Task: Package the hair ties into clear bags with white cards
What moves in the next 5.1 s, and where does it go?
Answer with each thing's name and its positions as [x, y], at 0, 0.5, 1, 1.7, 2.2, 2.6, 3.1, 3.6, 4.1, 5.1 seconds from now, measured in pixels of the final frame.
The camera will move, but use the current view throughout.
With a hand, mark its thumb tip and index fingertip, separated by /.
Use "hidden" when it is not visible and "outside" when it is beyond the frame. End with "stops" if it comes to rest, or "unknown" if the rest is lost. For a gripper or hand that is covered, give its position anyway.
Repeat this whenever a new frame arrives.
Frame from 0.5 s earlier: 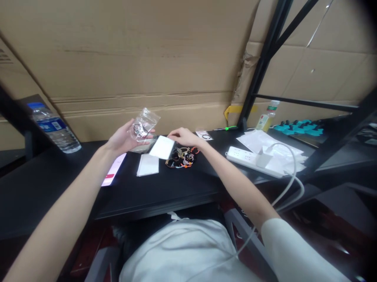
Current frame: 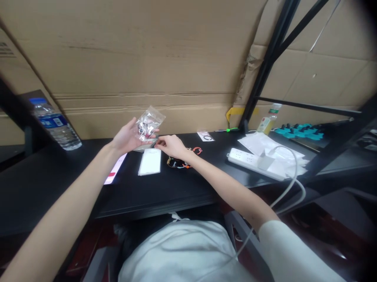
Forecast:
clear plastic bag: [150, 125] [157, 132] [156, 140] [154, 143] [153, 143] [154, 142] [143, 128] [145, 137] stops
dark hair tie: [145, 130] [151, 138] [153, 142] [151, 145] [151, 145] [156, 143] [187, 146] hidden hidden hidden
left hand: [138, 117]/[154, 122] [151, 126]/[163, 132] [154, 131]/[165, 139] [155, 132]/[164, 141] [155, 132]/[164, 139] [155, 136]/[165, 139] [142, 127]/[146, 128] [138, 143]/[138, 136] [140, 138]/[139, 136] [140, 144]/[138, 139]
right hand: [155, 147]/[156, 147] [167, 129]/[167, 126] [166, 132]/[167, 134] [163, 138]/[160, 141] [158, 140]/[155, 141] [163, 137]/[159, 139] [178, 141]/[182, 146] [181, 143]/[182, 142] [170, 145]/[168, 145] [152, 142]/[148, 143]

